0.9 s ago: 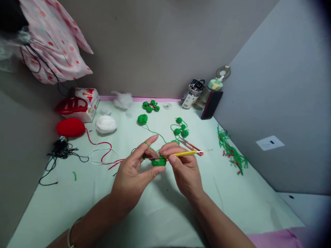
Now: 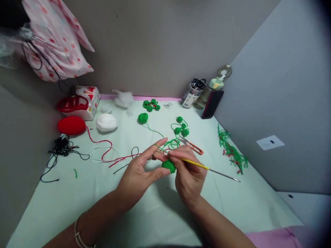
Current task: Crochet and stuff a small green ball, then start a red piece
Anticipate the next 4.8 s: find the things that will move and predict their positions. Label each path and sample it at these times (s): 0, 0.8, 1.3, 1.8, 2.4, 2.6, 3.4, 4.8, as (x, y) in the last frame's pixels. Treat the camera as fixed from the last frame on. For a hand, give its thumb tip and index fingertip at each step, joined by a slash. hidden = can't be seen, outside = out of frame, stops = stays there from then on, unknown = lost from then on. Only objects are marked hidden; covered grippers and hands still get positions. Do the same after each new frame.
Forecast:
yellow-handled crochet hook: (197, 164) (197, 145) (197, 142) (200, 147) (176, 192) (195, 191) (193, 152) (185, 148)
small green crocheted ball: (169, 166) (162, 159) (162, 163) (160, 163) (161, 157) (162, 161) (161, 164) (161, 159)
left hand: (171, 169)/(167, 140) (164, 164)/(161, 135) (164, 167)/(166, 138) (161, 167)/(168, 144) (160, 154)/(157, 135) (164, 158)/(164, 140) (165, 170)/(163, 137) (169, 172)/(167, 145)
right hand: (171, 154)/(170, 152) (182, 147)/(177, 149) (189, 146)/(180, 152) (186, 151)/(177, 156) (165, 168)/(154, 167) (170, 169)/(167, 164) (174, 156)/(168, 156) (169, 151)/(165, 151)

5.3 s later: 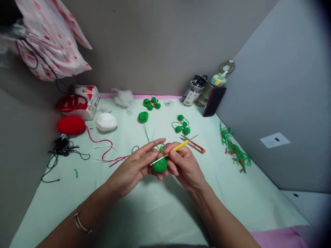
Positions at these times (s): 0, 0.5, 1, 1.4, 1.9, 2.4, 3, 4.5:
yellow-handled crochet hook: (179, 147) (180, 144) (173, 142) (169, 149) (170, 153) (171, 150) (191, 141) (212, 149)
small green crocheted ball: (160, 165) (162, 166) (159, 161) (165, 175) (167, 187) (166, 184) (172, 165) (163, 160)
left hand: (159, 149)/(165, 140) (168, 163)/(169, 143) (164, 158)/(166, 144) (116, 130)/(119, 131) (155, 147)/(145, 175) unknown
right hand: (171, 150)/(164, 154) (170, 152)/(168, 158) (166, 147)/(164, 152) (166, 152)/(165, 158) (166, 158)/(164, 166) (166, 157)/(164, 164) (187, 143)/(181, 147) (195, 150)/(185, 154)

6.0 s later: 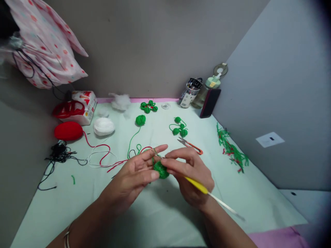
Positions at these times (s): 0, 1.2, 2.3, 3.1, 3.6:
yellow-handled crochet hook: (195, 184) (194, 148) hidden (200, 151) (198, 149)
small green crocheted ball: (161, 169) (155, 167) (159, 163) (152, 166) (155, 172)
left hand: (162, 171)/(166, 147) (163, 175)/(165, 150) (159, 160)/(162, 148) (157, 168)/(161, 144) (154, 166)/(169, 150)
right hand: (170, 169)/(161, 162) (184, 152)/(174, 158) unknown

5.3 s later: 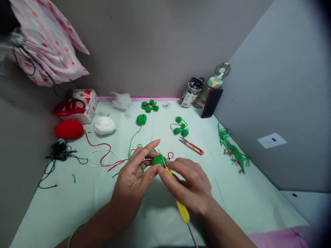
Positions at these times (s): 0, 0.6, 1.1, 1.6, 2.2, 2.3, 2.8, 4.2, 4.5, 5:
yellow-handled crochet hook: (180, 204) (206, 167) (205, 152) (199, 167) (198, 171) (197, 170) (193, 155) (179, 209) (208, 191) (206, 154)
small green crocheted ball: (159, 162) (153, 165) (157, 172) (159, 166) (161, 171) (161, 170) (157, 170) (161, 164) (160, 170) (156, 165)
left hand: (161, 160)/(158, 142) (160, 171)/(162, 143) (157, 165)/(170, 150) (166, 173)/(164, 143) (171, 179)/(166, 145) (171, 178)/(166, 146) (171, 178)/(166, 144) (161, 161)/(162, 146) (167, 176)/(169, 146) (164, 172)/(162, 142)
right hand: (164, 175)/(156, 174) (180, 165)/(173, 162) (187, 156)/(180, 158) (173, 163)/(167, 161) (169, 166)/(164, 165) (170, 163)/(164, 164) (174, 163)/(168, 162) (163, 178)/(159, 174) (178, 175)/(171, 171) (185, 159)/(179, 159)

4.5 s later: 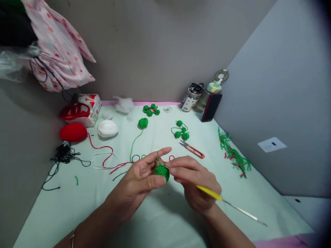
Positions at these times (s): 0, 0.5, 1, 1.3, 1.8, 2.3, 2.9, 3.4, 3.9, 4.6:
yellow-handled crochet hook: (208, 192) (205, 157) (204, 156) (199, 149) (199, 170) (195, 151) (201, 166) (209, 183) (214, 192) (197, 152)
small green crocheted ball: (162, 172) (158, 167) (162, 174) (162, 174) (163, 172) (159, 172) (158, 170) (162, 170) (164, 169) (155, 163)
left hand: (169, 177)/(170, 149) (166, 174)/(163, 145) (162, 172)/(170, 148) (163, 173)/(172, 152) (171, 182)/(168, 149) (169, 181)/(169, 151) (165, 177)/(168, 151) (172, 176)/(165, 151) (165, 167)/(167, 147) (158, 162)/(163, 147)
right hand: (179, 177)/(173, 173) (186, 162)/(180, 162) (187, 161)/(182, 161) (190, 154)/(185, 159) (173, 168)/(167, 166) (183, 157)/(175, 161) (180, 168)/(171, 167) (181, 175)/(173, 171) (183, 174)/(178, 170) (184, 153)/(180, 156)

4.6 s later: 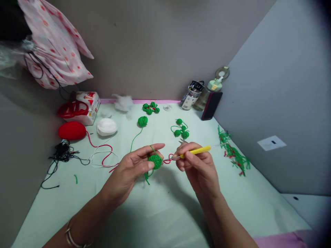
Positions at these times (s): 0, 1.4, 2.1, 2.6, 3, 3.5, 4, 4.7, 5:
yellow-handled crochet hook: (197, 151) (198, 159) (198, 150) (189, 187) (194, 160) (198, 164) (203, 156) (197, 152) (190, 160)
small green crocheted ball: (155, 162) (163, 164) (162, 169) (163, 171) (163, 168) (157, 169) (156, 167) (152, 167) (161, 170)
left hand: (158, 161)/(163, 146) (161, 162)/(165, 143) (163, 167)/(167, 146) (162, 158)/(166, 147) (166, 164)/(165, 144) (160, 156)/(162, 148) (160, 157)/(161, 148) (160, 156)/(162, 146) (164, 160)/(163, 147)
right hand: (184, 151)/(180, 155) (177, 157)/(172, 156) (184, 153)/(179, 154) (172, 165)/(164, 160) (175, 157)/(169, 157) (174, 159)/(167, 157) (179, 156)/(173, 155) (181, 152)/(175, 153) (169, 159)/(163, 158)

